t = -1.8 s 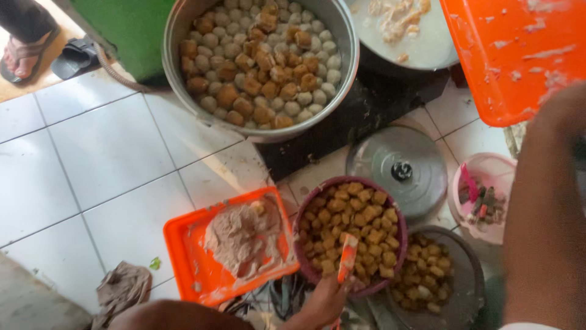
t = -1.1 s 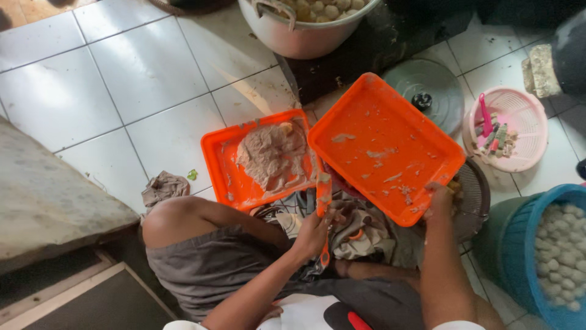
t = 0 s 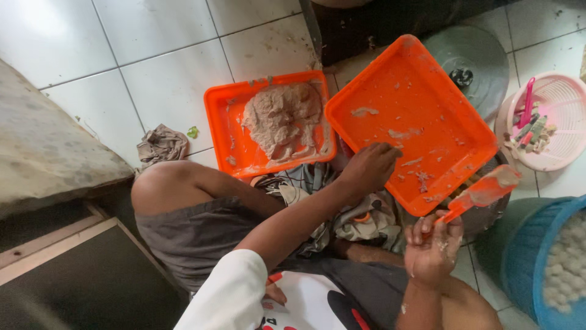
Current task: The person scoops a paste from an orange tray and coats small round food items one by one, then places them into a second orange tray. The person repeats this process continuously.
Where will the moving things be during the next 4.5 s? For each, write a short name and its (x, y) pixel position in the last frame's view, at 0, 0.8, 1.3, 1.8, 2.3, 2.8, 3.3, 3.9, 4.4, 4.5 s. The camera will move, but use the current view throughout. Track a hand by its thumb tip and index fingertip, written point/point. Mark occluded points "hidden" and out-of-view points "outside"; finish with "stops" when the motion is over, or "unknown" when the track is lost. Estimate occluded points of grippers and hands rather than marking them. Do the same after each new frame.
orange spatula: (469, 199) (424, 173) (314, 133) (303, 137) (335, 139) (368, 149) (383, 172) (389, 179) (453, 200) (465, 210)
fried tofu piece: hidden hidden (247, 152) (261, 145) (312, 158) (335, 173) (330, 135) (360, 158) (401, 124) (439, 128)
left hand: (391, 166)/(394, 157) (368, 155)/(366, 136) (252, 149)/(252, 149) (262, 146)/(260, 138) (316, 165)/(312, 165) (339, 177)/(342, 181) (332, 136)/(331, 139) (360, 191)/(352, 139) (419, 138)/(406, 107) (441, 137)/(436, 105)
right hand: (442, 221)/(439, 212) (396, 183)/(408, 180) (320, 151)/(323, 145) (302, 141)/(298, 148) (324, 170)/(326, 161) (356, 178)/(349, 172) (391, 189)/(372, 194) (397, 200)/(401, 185) (455, 220)/(437, 208) (464, 228)/(445, 216)

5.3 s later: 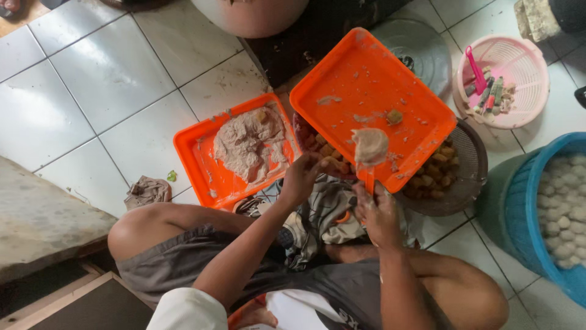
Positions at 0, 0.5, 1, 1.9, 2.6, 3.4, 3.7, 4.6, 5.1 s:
orange spatula: (369, 170) (338, 157) (327, 168) (391, 182) (368, 171) (309, 155) (301, 156) (279, 161) (318, 179)
fried tofu piece: (326, 163) (327, 173) (305, 156) (357, 123) (386, 118) stops
fried tofu piece: hidden hidden hidden hidden hidden (303, 170) (295, 172) (269, 159) (288, 163)
left hand: (321, 161)/(321, 157) (313, 176)/(314, 170) (287, 156)/(291, 156) (355, 134)/(342, 109) (319, 161)/(313, 153) (285, 178)/(283, 170) (282, 181)/(277, 171) (258, 156)/(259, 156) (287, 172)/(286, 152)
right hand: (361, 188)/(355, 190) (323, 184)/(321, 182) (330, 182)/(318, 190) (391, 199)/(384, 198) (372, 186)/(352, 191) (295, 175)/(294, 177) (295, 175)/(291, 179) (288, 172)/(278, 182) (322, 190)/(328, 188)

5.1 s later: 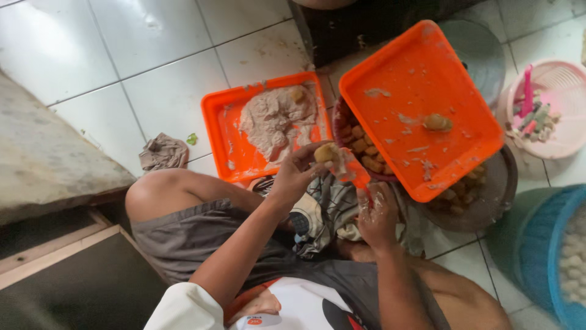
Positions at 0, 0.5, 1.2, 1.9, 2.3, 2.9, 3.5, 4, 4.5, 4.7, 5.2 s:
orange spatula: (356, 175) (483, 204) (417, 186) (294, 131) (304, 122) (318, 123) (326, 147) (367, 170) (488, 207) (476, 201) (404, 171)
fried tofu piece: (324, 153) (435, 153) (458, 153) stops
fried tofu piece: hidden hidden hidden (263, 164) (281, 141) (318, 153) (315, 132) (312, 138) (442, 157) stops
left hand: (330, 164)/(329, 143) (450, 150)/(444, 132) (344, 139)/(340, 129) (247, 157)/(260, 155) (275, 139)/(273, 134) (299, 152)/(307, 149) (298, 143)/(300, 134) (321, 148)/(319, 133) (426, 145)/(421, 136) (376, 165)/(373, 153) (352, 173)/(348, 164)
right hand: (361, 189)/(364, 186) (479, 219)/(456, 217) (406, 201)/(390, 200) (296, 137)/(294, 139) (305, 139)/(304, 141) (314, 146)/(312, 149) (339, 162)/(338, 160) (382, 188)/(386, 183) (483, 225)/(461, 215) (475, 218)/(448, 208) (393, 186)/(384, 190)

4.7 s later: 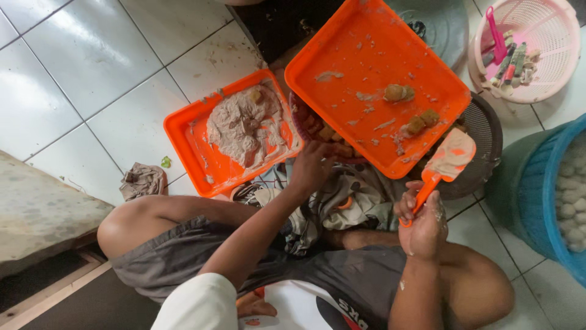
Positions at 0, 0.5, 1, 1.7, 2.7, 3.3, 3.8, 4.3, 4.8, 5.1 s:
orange spatula: (438, 172) (361, 155) (371, 160) (353, 166) (319, 145) (334, 140) (319, 143) (301, 160) (323, 168) (325, 167)
fried tofu piece: hidden hidden hidden hidden (296, 167) (302, 165) (301, 178) (304, 176) (283, 148) (294, 157)
gray patterned cloth: (330, 202) (330, 202) (323, 199) (317, 202) (294, 225) stops
left hand: (338, 153)/(333, 141) (317, 166)/(311, 157) (322, 208)/(327, 190) (291, 207)/(287, 201) (284, 185)/(275, 163) (285, 179)/(284, 172) (286, 182)/(290, 178) (281, 172)/(289, 157) (264, 165)/(273, 141) (291, 184)/(290, 155)
right hand: (438, 191)/(412, 184) (352, 173)/(345, 179) (358, 180)/(353, 183) (338, 191)/(338, 192) (293, 181)/(295, 176) (297, 178)/(306, 165) (302, 175)/(301, 180) (307, 183)/(301, 180) (330, 187)/(328, 189) (331, 186)/(334, 186)

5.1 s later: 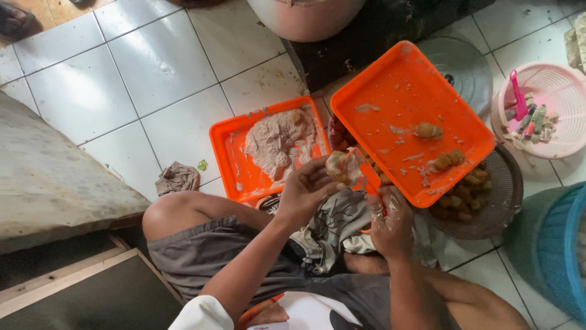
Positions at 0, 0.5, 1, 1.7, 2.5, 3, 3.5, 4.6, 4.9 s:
orange spatula: (365, 178) (473, 204) (452, 191) (314, 159) (296, 146) (317, 144) (330, 166) (468, 193) (460, 186)
fried tofu piece: (337, 166) (435, 164) (435, 141) stops
fried tofu piece: hidden hidden hidden (268, 178) (275, 169) (305, 178) (302, 148) (429, 161) (431, 159)
left hand: (340, 184)/(339, 161) (441, 175)/(431, 149) (352, 165)/(351, 153) (267, 177)/(267, 177) (270, 167)/(262, 161) (291, 176)/(297, 170) (300, 152)/(296, 151) (426, 165)/(421, 150) (351, 165)/(354, 152)
right hand: (371, 194)/(371, 197) (471, 223)/(449, 226) (447, 209)/(421, 206) (316, 172)/(315, 168) (301, 160)/(298, 161) (311, 169)/(307, 168) (340, 180)/(329, 186) (465, 209)/(443, 205) (460, 204)/(433, 201)

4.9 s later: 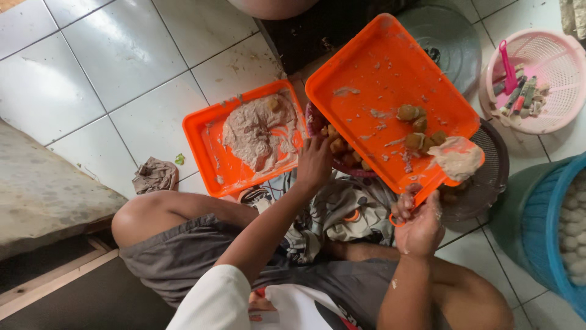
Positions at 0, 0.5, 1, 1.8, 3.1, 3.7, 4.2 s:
orange spatula: (441, 173) (383, 174) (335, 149) (344, 145) (357, 176) (452, 196) (429, 178)
fried tofu piece: hidden hidden (313, 174) (314, 174) (317, 159) (431, 134) (427, 119)
left hand: (330, 152)/(333, 138) (324, 161)/(318, 153) (289, 191)/(280, 174) (304, 179)/(306, 171) (311, 179)/(305, 154) (432, 129)/(425, 101) (336, 151)/(335, 138)
right hand: (440, 192)/(413, 190) (373, 192)/(362, 195) (311, 181)/(315, 176) (313, 174)/(318, 170) (364, 194)/(367, 187) (450, 211)/(423, 208) (428, 197)/(402, 198)

